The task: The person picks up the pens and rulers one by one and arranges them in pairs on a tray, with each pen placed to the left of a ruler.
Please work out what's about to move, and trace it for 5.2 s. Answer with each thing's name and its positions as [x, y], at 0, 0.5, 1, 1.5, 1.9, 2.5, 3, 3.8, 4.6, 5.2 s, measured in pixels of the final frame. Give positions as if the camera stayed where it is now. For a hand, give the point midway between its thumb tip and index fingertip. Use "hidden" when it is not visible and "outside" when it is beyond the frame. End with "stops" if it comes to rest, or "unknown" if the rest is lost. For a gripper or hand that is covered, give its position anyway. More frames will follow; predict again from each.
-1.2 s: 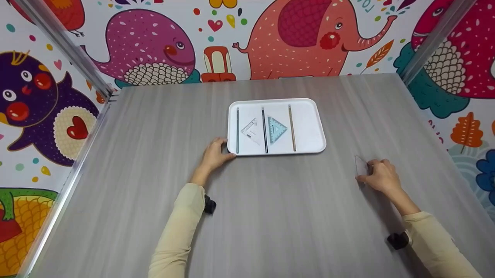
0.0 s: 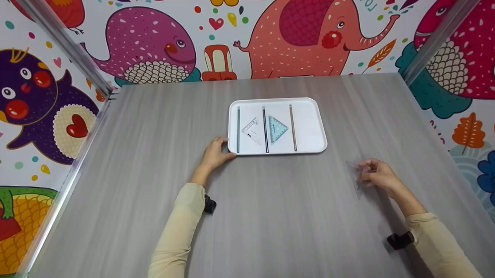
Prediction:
clear triangular ruler: [357, 175] [352, 176] [346, 176] [339, 172] [333, 168] [325, 161] [323, 155] [320, 142] [315, 133] [308, 127]
right hand: [359, 175] [355, 174] [350, 172] [344, 168] [338, 165] [330, 157] [329, 152] [329, 140] [321, 132] [315, 126]

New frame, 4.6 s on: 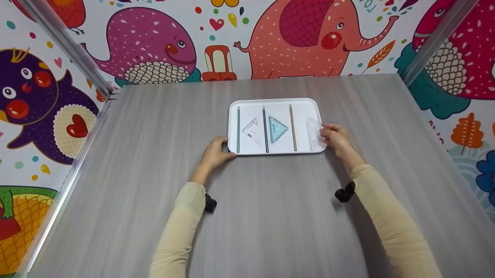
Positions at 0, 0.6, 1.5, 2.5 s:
clear triangular ruler: [315, 133] [307, 127] stops
right hand: [321, 132] [315, 127] [312, 126] [316, 126]

